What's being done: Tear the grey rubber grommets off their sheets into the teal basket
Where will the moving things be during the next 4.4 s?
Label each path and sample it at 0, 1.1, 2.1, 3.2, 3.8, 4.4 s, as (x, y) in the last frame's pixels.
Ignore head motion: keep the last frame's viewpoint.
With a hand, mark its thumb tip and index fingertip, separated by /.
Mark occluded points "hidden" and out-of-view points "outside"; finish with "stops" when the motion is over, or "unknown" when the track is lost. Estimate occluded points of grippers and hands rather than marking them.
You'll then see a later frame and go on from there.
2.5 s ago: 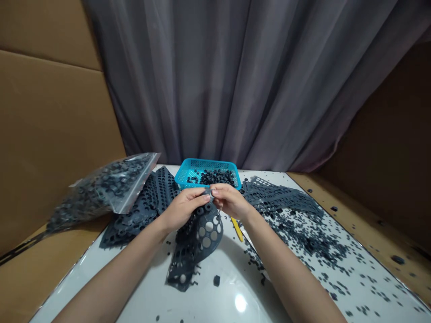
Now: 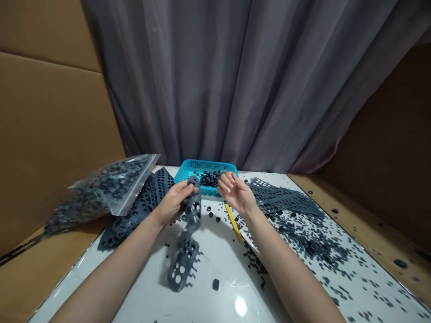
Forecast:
grey perforated rubber grommet sheet: (189, 230) (191, 237) (183, 223) (195, 226) (196, 225) (197, 221)
left hand: (196, 185)/(196, 191) (206, 202)/(206, 206) (187, 175)/(188, 184) (209, 202)/(205, 205) (208, 201)/(204, 208) (199, 188)/(199, 195)
right hand: (230, 172)/(231, 184) (203, 196)/(212, 196) (224, 170)/(226, 182) (206, 194)/(212, 200) (209, 197)/(213, 201) (211, 185)/(217, 194)

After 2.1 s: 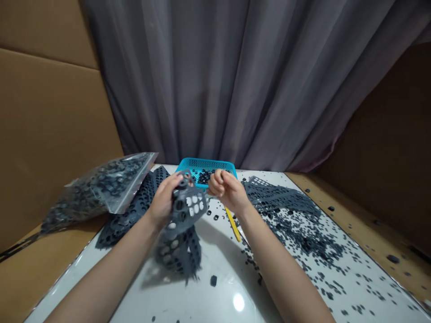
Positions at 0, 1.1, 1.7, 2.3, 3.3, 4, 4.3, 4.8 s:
grey perforated rubber grommet sheet: (182, 221) (193, 223) (194, 222) (196, 218) (192, 222) (196, 218) (202, 207) (195, 213)
left hand: (186, 173)/(187, 182) (207, 199)/(204, 203) (206, 199)/(203, 205) (198, 185)/(197, 192) (208, 199)/(198, 204) (200, 183)/(197, 189) (200, 181)/(199, 188) (206, 195)/(208, 190)
right hand: (223, 167)/(224, 180) (205, 192)/(211, 198) (208, 195)/(211, 199) (210, 182)/(215, 192) (203, 200)/(214, 205) (205, 178)/(209, 188) (226, 167)/(223, 174) (216, 176)/(218, 176)

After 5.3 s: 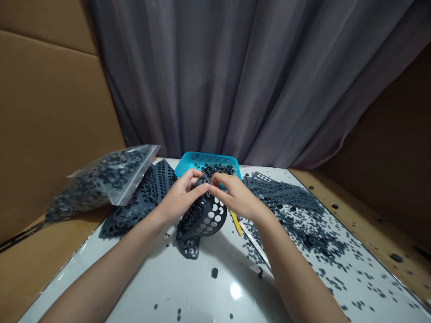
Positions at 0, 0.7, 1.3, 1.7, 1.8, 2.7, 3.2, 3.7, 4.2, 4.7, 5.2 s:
grey perforated rubber grommet sheet: (200, 217) (192, 210) (202, 213) (200, 219) (199, 221) (199, 218) (199, 197) (203, 209) (202, 212) (203, 218) (197, 210)
left hand: (208, 183)/(204, 181) (198, 172)/(194, 173) (205, 180)/(203, 179) (209, 185)/(206, 189) (210, 188)/(206, 194) (207, 183)/(205, 188) (199, 173)/(199, 179) (207, 181)/(209, 185) (204, 182)/(198, 176) (207, 182)/(202, 179) (198, 173)/(188, 177)
right hand: (206, 186)/(215, 193) (221, 170)/(224, 182) (226, 173)/(226, 171) (204, 188)/(215, 190) (204, 189)/(217, 193) (210, 177)/(216, 187) (227, 173)/(227, 176) (214, 181)/(217, 183) (207, 188)/(212, 192) (205, 192)/(217, 205) (213, 176)/(217, 188)

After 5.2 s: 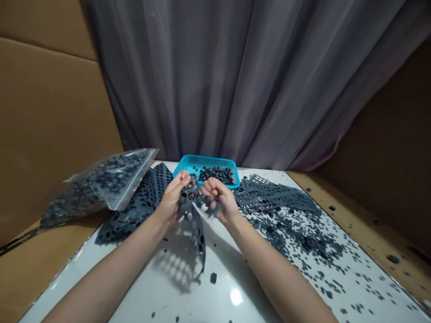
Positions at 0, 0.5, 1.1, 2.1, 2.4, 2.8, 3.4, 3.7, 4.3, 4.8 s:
grey perforated rubber grommet sheet: (195, 214) (200, 217) (200, 215) (204, 211) (206, 211) (205, 218) (204, 203) (195, 224) (200, 218) (202, 222)
left hand: (196, 177)/(186, 180) (195, 178)/(194, 176) (198, 182)/(195, 176) (203, 189)/(201, 183) (206, 193)/(205, 182) (207, 190)/(200, 182) (196, 179)/(193, 173) (201, 185)/(198, 175) (196, 181)/(187, 174) (206, 195)/(200, 187)
right hand: (210, 179)/(215, 191) (226, 174)/(223, 175) (226, 178)/(215, 172) (223, 174)/(227, 159) (206, 187)/(213, 190) (208, 185)/(215, 194) (217, 176)/(222, 185) (199, 197)/(211, 197) (216, 171)/(222, 184) (204, 189)/(212, 194)

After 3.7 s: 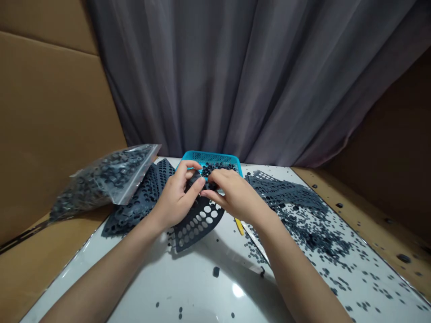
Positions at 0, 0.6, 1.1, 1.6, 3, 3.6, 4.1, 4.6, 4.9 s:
grey perforated rubber grommet sheet: (197, 219) (203, 213) (205, 217) (196, 212) (192, 207) (203, 199) (198, 208) (193, 216) (196, 209)
left hand: (204, 180)/(201, 170) (199, 175)/(189, 168) (208, 190)/(203, 182) (200, 173)/(187, 173) (194, 173)/(181, 168) (198, 186)/(195, 173) (193, 186)/(195, 173) (198, 178)/(192, 175) (196, 173)/(183, 173)
right hand: (202, 192)/(214, 193) (219, 166)/(225, 180) (207, 184)/(215, 189) (223, 164)/(226, 179) (198, 173)/(203, 181) (207, 173)/(211, 179) (201, 182)/(207, 183) (199, 179)/(207, 189) (216, 165)/(222, 176)

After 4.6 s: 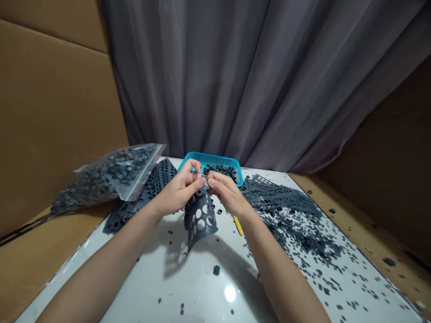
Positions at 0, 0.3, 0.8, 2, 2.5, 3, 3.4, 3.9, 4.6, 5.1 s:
grey perforated rubber grommet sheet: (200, 214) (204, 207) (209, 201) (212, 219) (204, 208) (210, 207) (210, 210) (215, 217) (213, 208) (211, 207)
left hand: (207, 178)/(200, 175) (205, 173)/(192, 172) (208, 176)/(206, 171) (215, 178)/(205, 173) (209, 174)/(195, 174) (208, 180)/(207, 178) (209, 188)/(210, 178) (215, 186)/(211, 178) (212, 181)/(202, 179) (211, 184)/(209, 182)
right hand: (207, 179)/(213, 189) (223, 166)/(227, 177) (223, 170)/(220, 166) (218, 182)/(219, 192) (228, 176)/(233, 185) (227, 177)/(227, 179) (217, 178)/(221, 183) (215, 182)/(225, 192) (218, 178)/(220, 183) (222, 177)/(227, 183)

